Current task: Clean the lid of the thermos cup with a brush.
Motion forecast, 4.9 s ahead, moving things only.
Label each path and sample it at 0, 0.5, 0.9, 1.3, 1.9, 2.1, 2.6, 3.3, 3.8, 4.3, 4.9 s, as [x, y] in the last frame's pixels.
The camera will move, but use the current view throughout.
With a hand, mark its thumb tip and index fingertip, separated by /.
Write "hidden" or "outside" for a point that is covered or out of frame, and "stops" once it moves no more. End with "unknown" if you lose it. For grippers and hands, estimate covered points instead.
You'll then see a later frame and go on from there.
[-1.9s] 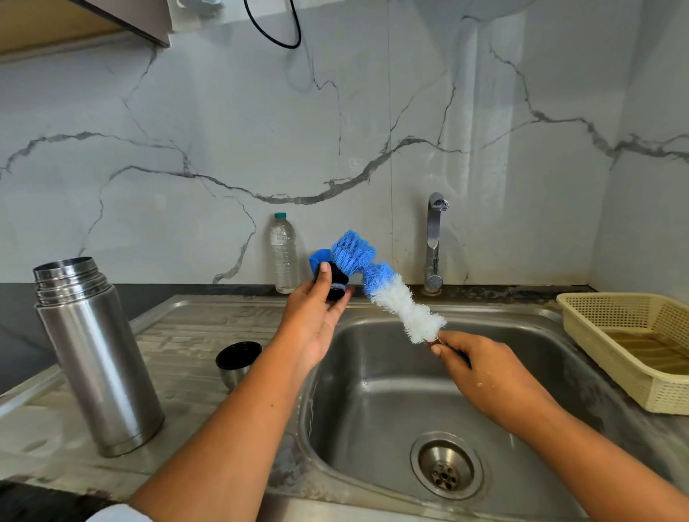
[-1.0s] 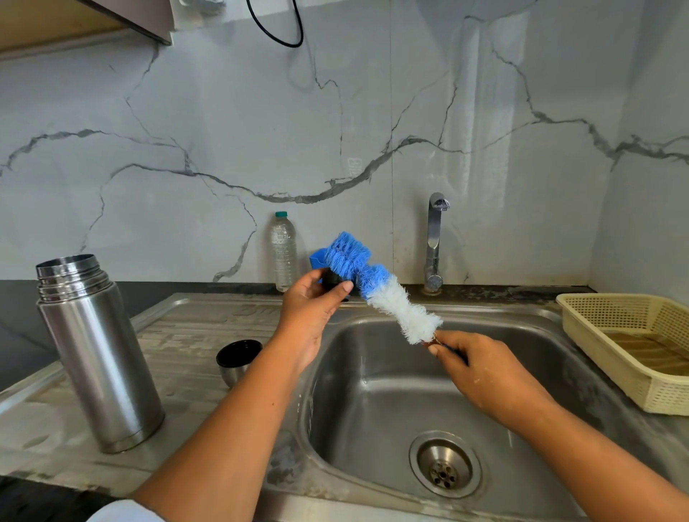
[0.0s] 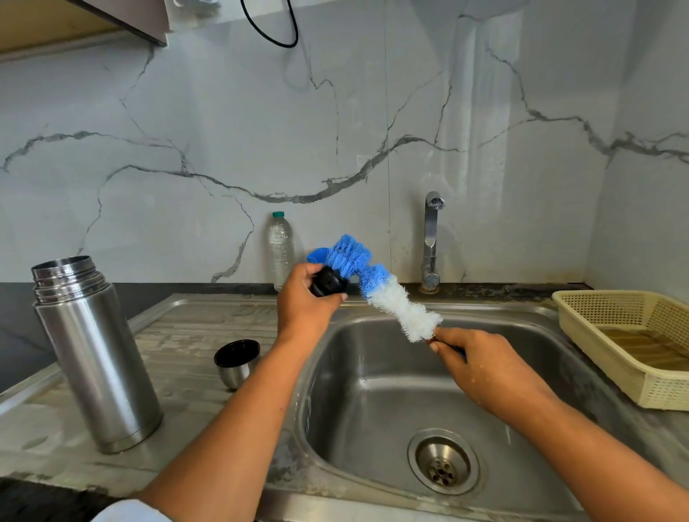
black thermos stopper lid: [327, 282] [329, 285] [333, 280] [326, 282] [328, 285] [315, 281] [339, 289] [324, 278] [343, 283] [327, 281] [333, 287]
left hand: [343, 296]/[321, 268] [347, 296]/[324, 276] [346, 293]/[326, 273] [341, 301]/[323, 269] [344, 302]/[323, 273] [333, 288]/[308, 271] [357, 301]/[332, 278] [339, 294]/[316, 267] [355, 299]/[331, 272] [344, 292]/[321, 275] [350, 300]/[327, 275]
right hand: [436, 342]/[423, 342] [431, 344]/[423, 350] [433, 342]/[423, 350] [431, 345]/[434, 368] [429, 349]/[428, 367] [432, 347]/[432, 367] [435, 340]/[425, 346] [433, 344]/[431, 362] [430, 344]/[423, 357] [425, 350]/[427, 370] [433, 343]/[425, 351]

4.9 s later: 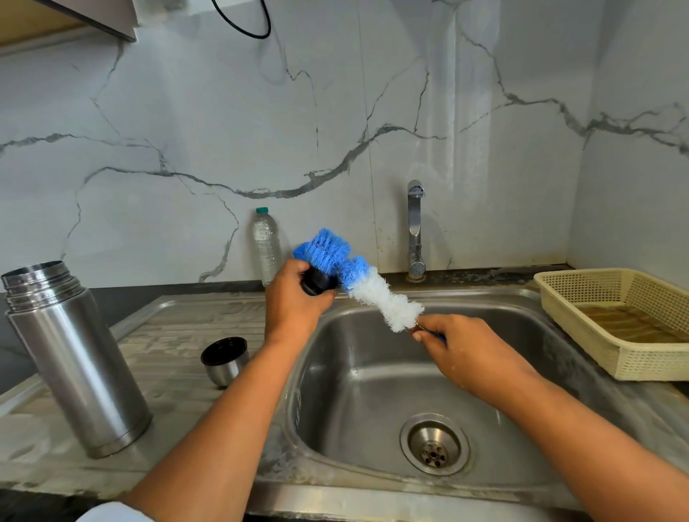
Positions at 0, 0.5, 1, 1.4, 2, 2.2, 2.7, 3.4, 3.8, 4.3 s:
blue and white bottle brush: [370, 287] [372, 285] [401, 282] [404, 283] [465, 274] [478, 270] [481, 266] [480, 267] [480, 268] [468, 275]
black thermos stopper lid: [318, 281] [301, 268] [314, 276] [324, 276] [396, 274] [431, 266] [428, 275] [407, 295] [411, 305] [410, 298]
left hand: [335, 293]/[311, 269] [319, 278]/[291, 259] [329, 282]/[301, 267] [337, 276]/[321, 270] [419, 294]/[397, 266] [446, 284]/[433, 257] [431, 286]/[422, 254] [429, 300]/[411, 292] [428, 290]/[417, 297] [421, 302]/[413, 289]
right hand: [416, 331]/[409, 339] [417, 328]/[414, 345] [437, 319]/[434, 334] [446, 320]/[441, 334] [481, 325]/[468, 328] [485, 319]/[473, 320] [491, 314]/[475, 315] [492, 313]/[477, 317] [493, 313]/[476, 318] [478, 321]/[472, 329]

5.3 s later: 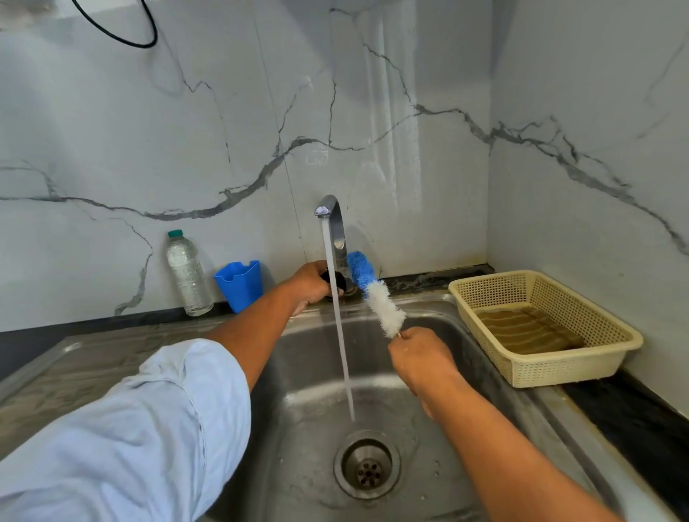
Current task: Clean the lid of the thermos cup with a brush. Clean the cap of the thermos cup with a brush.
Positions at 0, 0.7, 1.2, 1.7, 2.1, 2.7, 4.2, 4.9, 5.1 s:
blue and white bottle brush: [378, 296] [368, 295] [295, 326] [255, 348] [212, 376] [187, 381] [336, 313] [306, 319] [299, 320]
black thermos stopper lid: [336, 283] [321, 306] [236, 354] [80, 478] [74, 490] [60, 497] stops
small steel thermos cup cap: [123, 410] [123, 410] [123, 410] [123, 410] [123, 410] [127, 417] [280, 330] [262, 320] [253, 316]
left hand: [338, 297]/[333, 276] [327, 311]/[323, 296] [244, 361]/[243, 336] [92, 491]/[97, 448] [77, 510]/[90, 459] [116, 433]/[117, 400] [261, 326]/[272, 328] [242, 320]/[251, 318] [233, 318]/[245, 319]
right hand: [396, 340]/[392, 345] [391, 337]/[389, 344] [341, 363]/[339, 378] [308, 383]/[307, 387] [280, 396]/[283, 401] [258, 401]/[253, 394] [368, 347]/[364, 356] [348, 350]/[339, 364] [346, 355]/[336, 368]

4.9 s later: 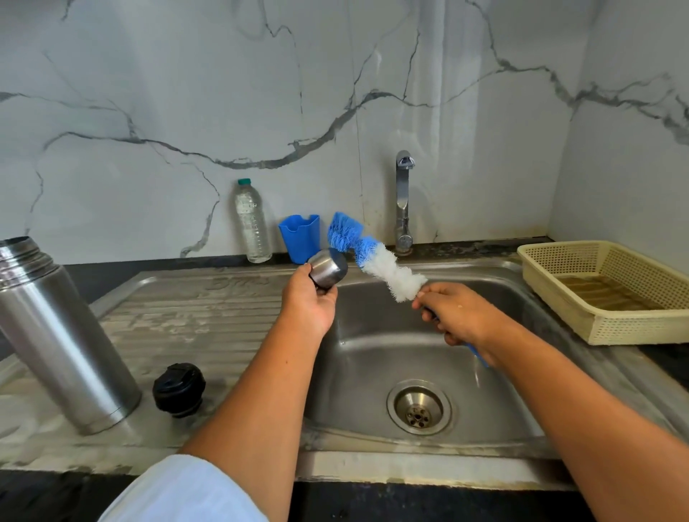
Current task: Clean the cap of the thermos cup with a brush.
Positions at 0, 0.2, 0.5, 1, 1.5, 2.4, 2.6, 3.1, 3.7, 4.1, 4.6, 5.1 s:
blue and white bottle brush: [383, 265] [379, 265] [376, 268] [370, 274] [365, 263] [357, 268] [355, 269] [360, 273] [370, 266] [373, 260] [358, 258] [355, 270]
small steel thermos cup cap: [328, 268] [320, 263] [318, 262] [313, 262] [323, 261] [288, 255] [300, 251] [297, 257] [320, 262] [307, 252] [308, 247] [286, 244]
left hand: [316, 264]/[320, 264] [307, 261]/[315, 265] [312, 258]/[318, 257] [309, 255]/[313, 250] [318, 252]/[322, 247] [285, 266]/[294, 251] [293, 263]/[304, 247] [282, 252]/[291, 245] [305, 257]/[314, 253] [310, 261]/[309, 257] [302, 259]/[310, 254] [284, 258]/[293, 251]
right hand: [422, 297]/[413, 309] [422, 300]/[412, 311] [414, 296]/[407, 315] [409, 305]/[402, 321] [403, 298]/[394, 307] [398, 301]/[393, 324] [393, 303]/[388, 327] [403, 304]/[399, 331] [414, 294]/[408, 310] [414, 291]/[410, 309] [398, 294]/[391, 305] [391, 305]/[384, 321]

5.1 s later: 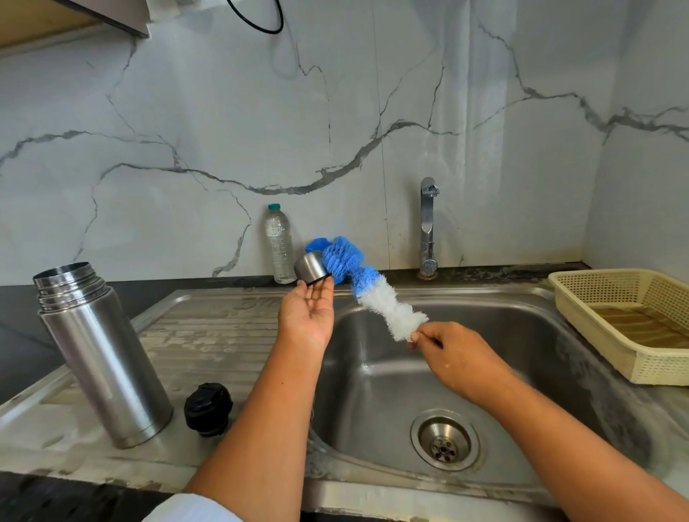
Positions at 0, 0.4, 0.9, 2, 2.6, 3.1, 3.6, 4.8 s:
small steel thermos cup cap: [312, 268] [330, 265] [310, 268] [332, 276] [336, 280] [315, 287] [318, 278] [321, 278]
left hand: [311, 281]/[319, 275] [324, 280]/[330, 273] [303, 278]/[302, 268] [315, 277]/[321, 270] [320, 271]/[327, 268] [303, 266]/[315, 270] [314, 266]/[317, 269] [304, 269]/[320, 267]
right hand: [415, 332]/[408, 349] [415, 329]/[407, 350] [418, 335]/[411, 356] [425, 324]/[418, 341] [423, 325]/[414, 338] [414, 332]/[411, 351] [422, 326]/[422, 350] [425, 328]/[430, 352]

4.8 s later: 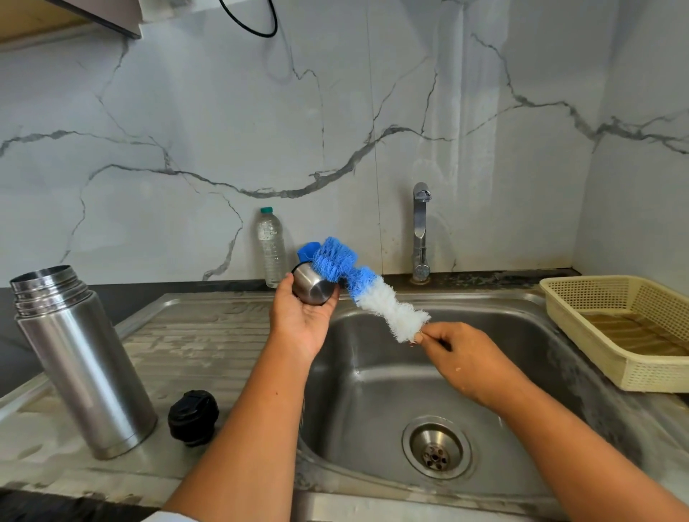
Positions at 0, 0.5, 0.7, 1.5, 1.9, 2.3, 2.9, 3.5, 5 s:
small steel thermos cup cap: [312, 283] [334, 289] [318, 292] [309, 281] [320, 288] [323, 290] [314, 287] stops
left hand: [295, 273]/[312, 271] [321, 271]/[329, 276] [310, 271]/[316, 278] [300, 268]/[311, 268] [310, 270]/[320, 275] [319, 264]/[323, 269] [312, 270]/[316, 275] [291, 266]/[318, 266] [295, 264]/[316, 267]
right hand: [417, 334]/[422, 359] [417, 331]/[419, 357] [415, 338]/[420, 364] [416, 336]/[416, 361] [416, 339]/[407, 354] [416, 339]/[419, 362] [413, 343]/[418, 366] stops

